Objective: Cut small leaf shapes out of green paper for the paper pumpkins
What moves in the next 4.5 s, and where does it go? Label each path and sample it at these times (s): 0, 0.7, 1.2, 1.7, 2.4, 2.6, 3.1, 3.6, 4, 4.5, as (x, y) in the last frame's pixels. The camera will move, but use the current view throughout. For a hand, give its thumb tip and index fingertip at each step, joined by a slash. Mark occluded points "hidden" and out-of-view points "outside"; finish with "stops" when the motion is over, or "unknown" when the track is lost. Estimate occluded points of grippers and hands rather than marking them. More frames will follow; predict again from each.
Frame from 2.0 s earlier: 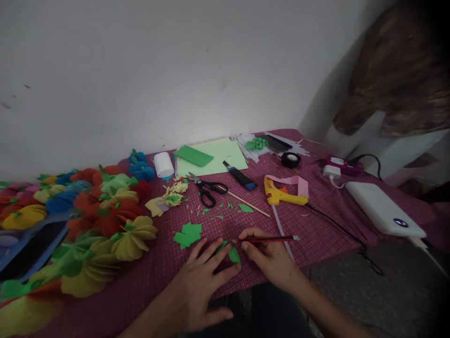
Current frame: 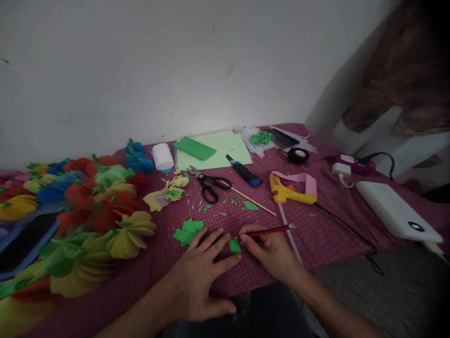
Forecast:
red and black pencil: (264, 232) (265, 232) (266, 232) (265, 231) (264, 230) (264, 229) (273, 222) (273, 232) (269, 234) (269, 234)
right hand: (243, 236)/(238, 240) (243, 236)/(238, 241) (243, 236)/(238, 242) (244, 239)/(242, 248) (246, 240)/(246, 250) (246, 242)/(246, 251) (251, 232)/(250, 237) (248, 236)/(247, 240) (246, 238)/(242, 242) (245, 239)/(241, 243)

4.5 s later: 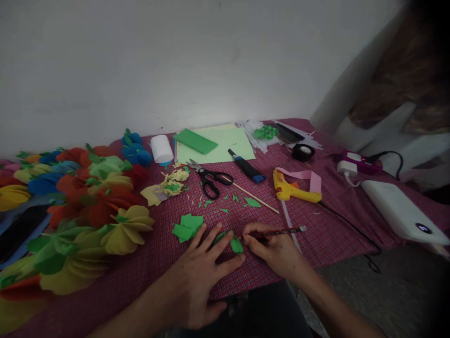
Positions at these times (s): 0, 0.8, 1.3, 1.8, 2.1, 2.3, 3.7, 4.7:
right hand: (247, 237)/(244, 241) (249, 240)/(244, 244) (251, 243)/(250, 250) (253, 242)/(251, 249) (252, 247)/(249, 254) (252, 244)/(251, 252) (248, 242)/(243, 245) (247, 245)/(244, 249)

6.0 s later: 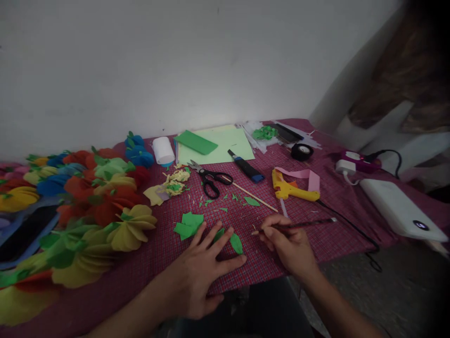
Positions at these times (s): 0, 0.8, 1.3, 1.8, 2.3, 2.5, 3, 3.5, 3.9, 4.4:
red and black pencil: (295, 226) (308, 242) (250, 237) (248, 228) (250, 245) (251, 242) (278, 203) (283, 206) (256, 269) (258, 265)
small green paper leaf: (236, 244) (236, 244) (236, 244) (236, 244) (234, 243) (235, 244) (260, 203) (250, 203) stops
small green paper leaf: (219, 235) (219, 235) (219, 235) (219, 235) (219, 235) (219, 235) (223, 235) (216, 237) (222, 261) (226, 259)
left hand: (216, 297)/(247, 260) (225, 298)/(236, 278) (254, 324)/(256, 277) outside/(254, 280) outside/(253, 280) outside/(254, 285) (221, 252)/(219, 249) (211, 243)/(217, 248) (217, 259)/(224, 255) (222, 249)/(234, 234)
right hand: (262, 227)/(262, 231) (273, 229)/(259, 226) (246, 237)/(234, 232) (236, 236)/(229, 234) (235, 240)/(231, 240) (234, 241)/(232, 239) (261, 200)/(259, 197) (261, 201)/(258, 201) (226, 270)/(228, 257) (237, 256)/(237, 254)

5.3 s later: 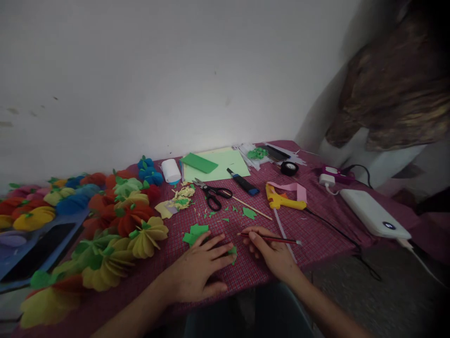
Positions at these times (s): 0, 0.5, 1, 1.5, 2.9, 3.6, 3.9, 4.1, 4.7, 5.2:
red and black pencil: (269, 238) (265, 267) (263, 259) (268, 242) (263, 243) (264, 244) (265, 243) (263, 242) (263, 241) (267, 230)
left hand: (225, 291)/(240, 259) (223, 299)/(236, 266) (227, 301)/(241, 263) (228, 301)/(240, 262) (225, 307)/(240, 265) unknown
right hand: (250, 232)/(243, 232) (244, 249)/(234, 252) (243, 246)/(234, 245) (246, 241)/(244, 245) (243, 245)/(240, 246) (243, 245)/(241, 247) (245, 248)/(243, 253) (245, 248)/(244, 253) (245, 248)/(244, 254) (247, 239)/(248, 242)

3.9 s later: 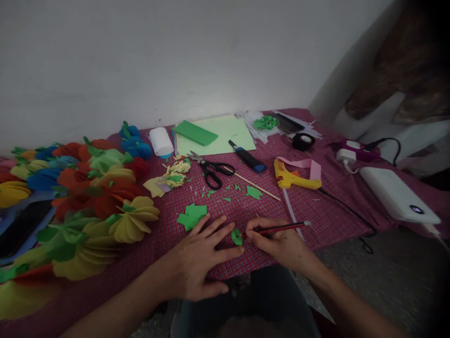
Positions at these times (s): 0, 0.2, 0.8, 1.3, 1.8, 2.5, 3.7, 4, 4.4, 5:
red and black pencil: (275, 229) (272, 228) (272, 227) (278, 215) (276, 229) (281, 225) (278, 231) (280, 230) (279, 231) (284, 222)
left hand: (225, 291)/(244, 251) (224, 290)/(244, 252) (215, 284)/(237, 248) stops
right hand: (250, 234)/(248, 239) (250, 234)/(248, 239) (250, 234)/(249, 240) (253, 225)/(253, 227) (250, 233)/(247, 239) (252, 228)/(249, 233) (253, 238)/(250, 243) (254, 238)/(253, 243) (253, 240)/(251, 246) (255, 228)/(255, 232)

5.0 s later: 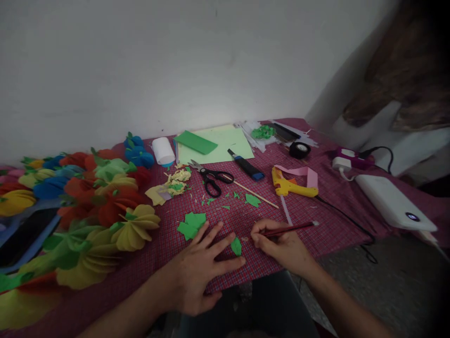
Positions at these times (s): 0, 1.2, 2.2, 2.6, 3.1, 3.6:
red and black pencil: (281, 230) (272, 239) (277, 234) (273, 240) stops
right hand: (253, 236)/(253, 240) (247, 242)/(243, 247) (251, 243)/(248, 249) (248, 246)/(245, 253) (251, 249)/(249, 255) (251, 252)/(249, 258)

